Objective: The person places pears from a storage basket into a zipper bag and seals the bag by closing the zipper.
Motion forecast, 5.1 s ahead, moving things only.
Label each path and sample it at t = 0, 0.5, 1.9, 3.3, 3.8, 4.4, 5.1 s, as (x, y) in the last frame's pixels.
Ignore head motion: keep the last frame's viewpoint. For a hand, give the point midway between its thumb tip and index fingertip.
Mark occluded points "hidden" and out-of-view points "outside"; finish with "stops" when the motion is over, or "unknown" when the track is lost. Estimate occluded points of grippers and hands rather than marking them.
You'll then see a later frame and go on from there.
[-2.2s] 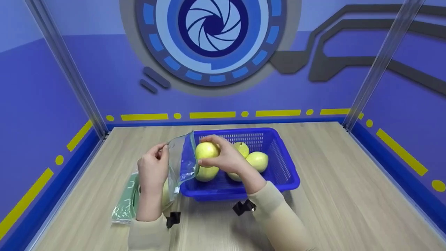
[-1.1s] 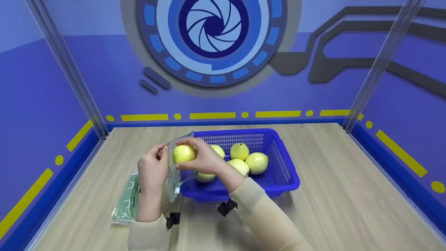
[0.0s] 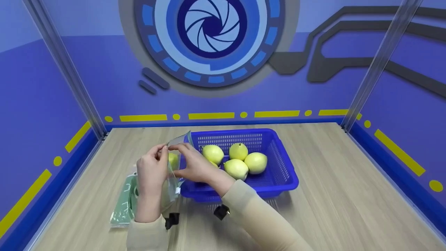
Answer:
right hand: (173, 163) (177, 164) (196, 149) (245, 145) (251, 160) stops

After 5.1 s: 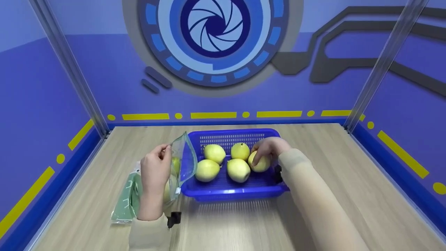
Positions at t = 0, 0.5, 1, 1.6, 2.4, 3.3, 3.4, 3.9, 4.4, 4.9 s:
yellow pear: (259, 162) (259, 158) (253, 154) (241, 151) (215, 151) (184, 157) (182, 158) (178, 159) stops
right hand: (254, 163) (254, 159) (248, 155) (237, 154) (211, 154) (181, 161) (179, 162) (176, 163) (180, 158) (183, 157)

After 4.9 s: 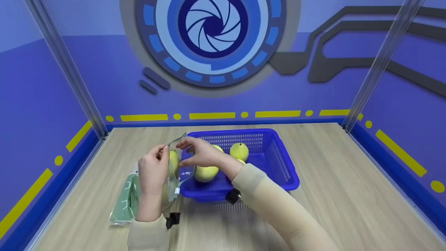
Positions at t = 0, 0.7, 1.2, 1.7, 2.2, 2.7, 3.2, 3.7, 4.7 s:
yellow pear: (240, 162) (240, 162) (240, 162) (240, 162) (240, 162) (240, 162) (236, 174) (236, 176) (236, 172)
right hand: (182, 158) (190, 156) (200, 153) (209, 152) (221, 155) (225, 161) (230, 170) (231, 178) (230, 173)

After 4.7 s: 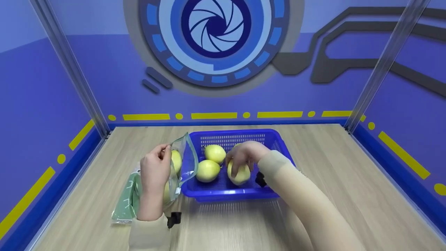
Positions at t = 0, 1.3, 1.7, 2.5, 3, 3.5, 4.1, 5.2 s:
clear and green zipper bag: (168, 181) (168, 180) (168, 180) (167, 182) (166, 182) (166, 180) (166, 180) (149, 162)
yellow pear: (238, 172) (214, 154) (203, 150) (184, 160) (176, 169) (175, 172) (175, 172) (161, 180)
left hand: (173, 149) (172, 149) (172, 149) (171, 149) (169, 148) (168, 148) (168, 148) (119, 122)
right hand: (232, 173) (211, 154) (202, 148) (183, 157) (179, 159) (193, 148) (197, 170) (175, 127)

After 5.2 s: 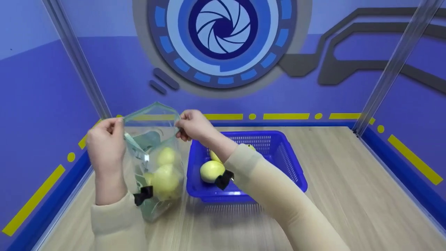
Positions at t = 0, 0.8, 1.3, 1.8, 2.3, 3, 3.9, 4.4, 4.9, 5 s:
clear and green zipper bag: (155, 162) (150, 156) (164, 173) (166, 178) stops
yellow pear: (251, 148) (251, 148) (251, 148) (251, 148) (251, 148) (251, 148) (251, 148) (245, 153) stops
left hand: (126, 122) (134, 112) (169, 129) (174, 138) (175, 142) stops
right hand: (181, 128) (183, 141) (205, 161) (206, 168) (211, 164) (224, 148) (241, 150) (242, 156) (242, 161) (242, 161)

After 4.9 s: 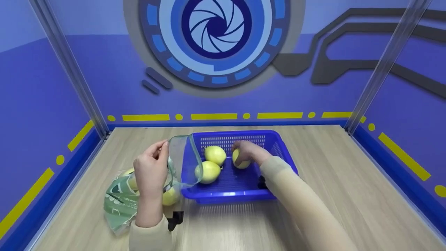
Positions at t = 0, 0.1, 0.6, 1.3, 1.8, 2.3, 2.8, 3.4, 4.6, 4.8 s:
yellow pear: (241, 158) (241, 158) (239, 155) (233, 147) (226, 138) (217, 145) (196, 156) (179, 159) (176, 166) (176, 166)
right hand: (237, 161) (237, 161) (236, 157) (230, 147) (223, 138) (216, 142) (195, 152) (187, 159) (205, 150) (207, 151)

